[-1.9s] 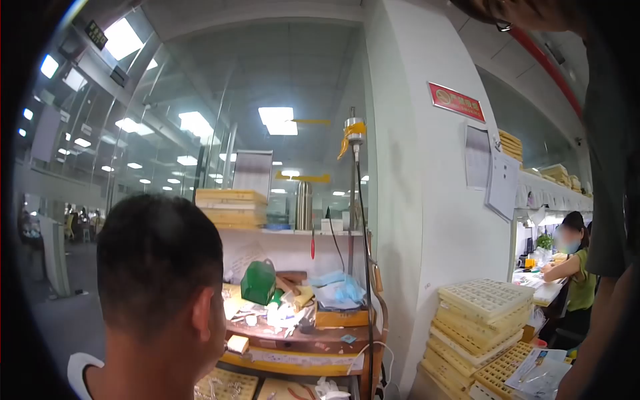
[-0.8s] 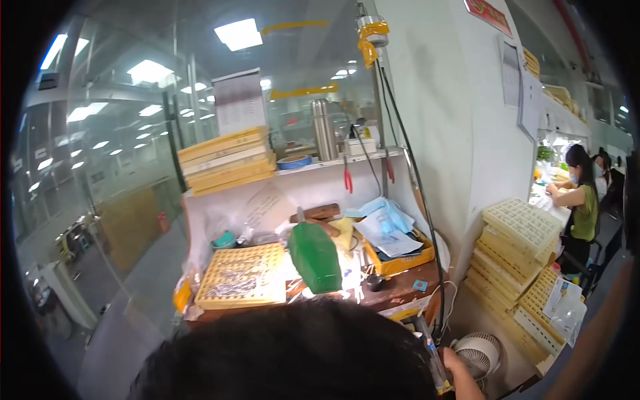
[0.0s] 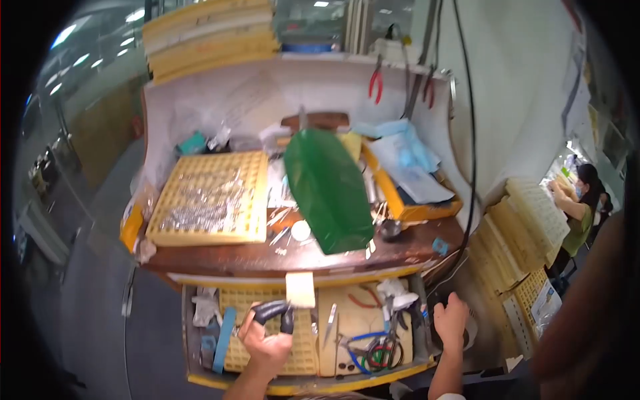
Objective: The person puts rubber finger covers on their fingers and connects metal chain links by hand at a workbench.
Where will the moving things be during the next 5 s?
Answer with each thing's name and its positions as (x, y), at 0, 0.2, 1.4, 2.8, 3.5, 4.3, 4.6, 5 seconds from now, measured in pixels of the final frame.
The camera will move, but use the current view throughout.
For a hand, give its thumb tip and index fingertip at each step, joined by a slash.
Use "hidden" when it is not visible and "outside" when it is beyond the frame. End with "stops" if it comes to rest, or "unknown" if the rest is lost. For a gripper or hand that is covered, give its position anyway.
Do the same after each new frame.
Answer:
small metal chain link: (290, 305) (291, 305) (293, 306) (309, 329) (314, 310) stops
left hand: (286, 314)/(280, 308) (282, 320)/(278, 313) (287, 313)/(285, 307) (305, 343)/(299, 332) (307, 319)/(306, 315) (304, 321)/(308, 312) (306, 324)/(310, 317) (304, 322)/(313, 314)
right hand: (439, 306)/(447, 308) (383, 327)/(389, 327) (399, 308)/(403, 305) (321, 348)/(316, 335) (334, 321)/(328, 310) (319, 319)/(331, 311) (318, 322)/(328, 311) (318, 330)/(328, 312)

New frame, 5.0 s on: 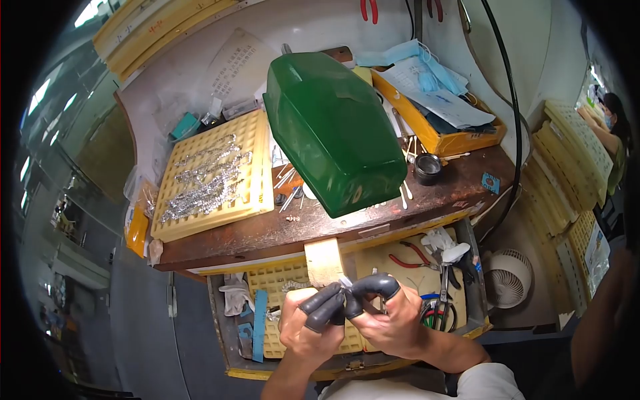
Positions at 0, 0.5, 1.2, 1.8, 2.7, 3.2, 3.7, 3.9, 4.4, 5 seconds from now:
small white and blue strip tool: (346, 282) (352, 285) (361, 268) (349, 289) (342, 288) stops
small metal chain link: (342, 288) (344, 287) (341, 287) (334, 290) (328, 285) stops
left hand: (333, 304)/(341, 295) (334, 303)/(341, 296) (333, 302)/(334, 295) (316, 292)/(322, 272) (294, 298)/(321, 278) (299, 293)/(324, 278) (303, 294)/(322, 279) (294, 296)/(319, 279) (295, 294)/(320, 280) (306, 292)/(320, 282)
right hand: (351, 312)/(360, 289) (360, 314)/(370, 292) (361, 293)/(377, 266) (373, 301)/(354, 296) (362, 304)/(346, 301) (361, 304)/(344, 300) (366, 303)/(345, 299) (366, 301)/(346, 298) (366, 299)/(350, 297) (369, 304)/(350, 299)

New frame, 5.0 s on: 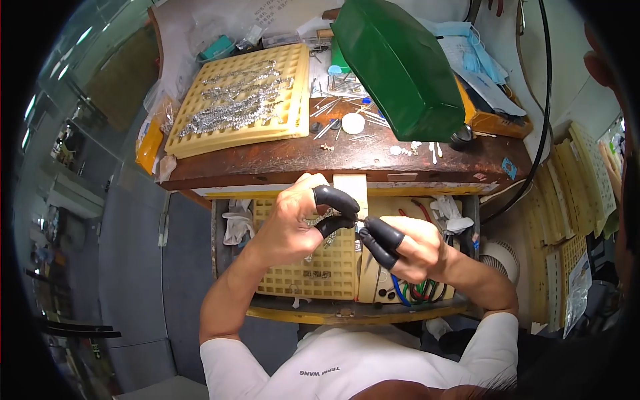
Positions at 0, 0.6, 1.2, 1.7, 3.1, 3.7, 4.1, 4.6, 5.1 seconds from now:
small white and blue strip tool: (359, 227) (372, 228) (398, 226) (427, 240) stops
small metal chain link: (357, 219) (357, 221) (360, 218) (378, 283) (365, 284) (365, 282) (371, 285) (364, 285) (366, 280)
left hand: (328, 223)/(347, 213) (332, 224)/(349, 212) (339, 227)/(346, 216) (363, 304)/(368, 296) (364, 296)/(352, 272) (365, 295)/(354, 270) (370, 296)/(356, 269) (367, 296)/(359, 271) (364, 292)/(359, 275)
right hand: (386, 246)/(373, 236) (398, 247)/(385, 237) (414, 243)/(411, 232) (380, 288)/(376, 279) (380, 289)/(367, 282) (380, 288)/(368, 281) (380, 277)/(373, 279) (375, 287)/(372, 281) (378, 285)/(371, 280)

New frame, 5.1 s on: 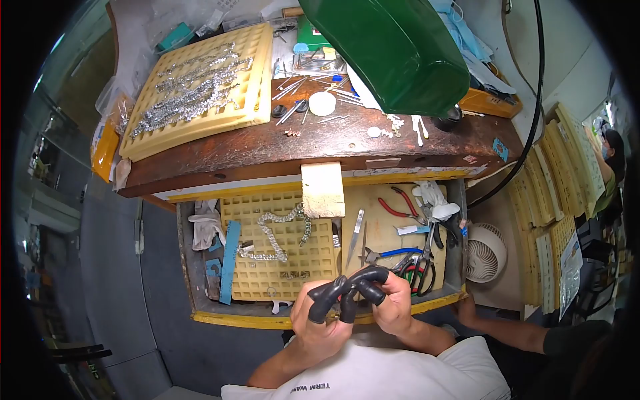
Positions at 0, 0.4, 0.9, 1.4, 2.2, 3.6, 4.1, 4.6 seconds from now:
left hand: (348, 297)/(340, 281) (345, 300)/(333, 294) (349, 305)/(337, 294) (346, 305)/(333, 282) (346, 303)/(330, 280) (306, 276)/(306, 269) unknown
right hand: (363, 287)/(354, 282) (374, 280)/(362, 283) (359, 297)/(361, 287) (358, 296)/(355, 288) (358, 294)/(354, 281) (380, 271)/(379, 265) unknown

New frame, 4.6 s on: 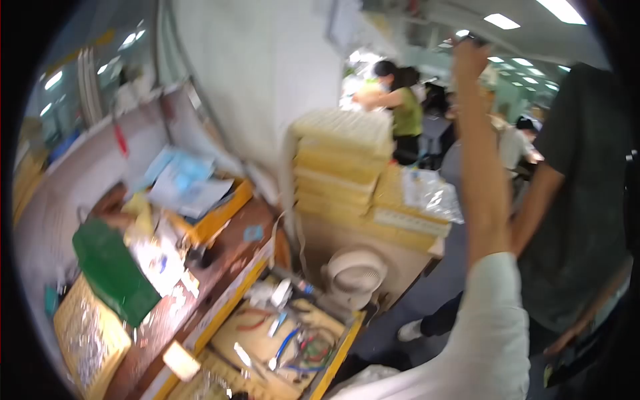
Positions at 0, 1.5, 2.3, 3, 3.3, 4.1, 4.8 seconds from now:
left hand: (243, 399)/(235, 394) outside outside outside outside outside outside
right hand: (464, 40)/(465, 35) outside outside outside outside (250, 395)/(246, 393) outside

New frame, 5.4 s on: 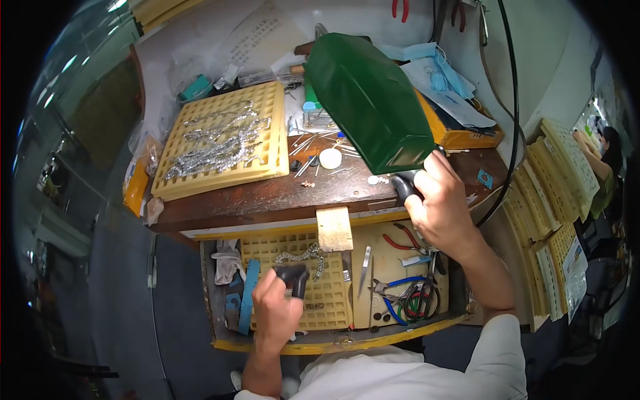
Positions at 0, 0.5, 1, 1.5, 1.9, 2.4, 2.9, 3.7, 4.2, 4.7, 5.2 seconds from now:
left hand: (289, 293)/(298, 274) (299, 186)/(299, 182) (295, 239)/(280, 229) (342, 301)/(340, 291) (344, 304)/(343, 293) (349, 309)/(346, 296) (354, 311)/(348, 299) (345, 306)/(342, 298) (361, 296)/(357, 292) (391, 288)/(390, 283) (385, 302)/(386, 291)
right hand: (416, 192)/(414, 184) (392, 197)/(392, 169) (393, 190)/(395, 165) (357, 306)/(365, 297) (359, 304)/(367, 296) (361, 306)/(368, 297) (363, 305)/(367, 298) (366, 319)/(366, 304) (373, 354)/(377, 346) (410, 350)/(405, 352) (410, 353)/(413, 351)

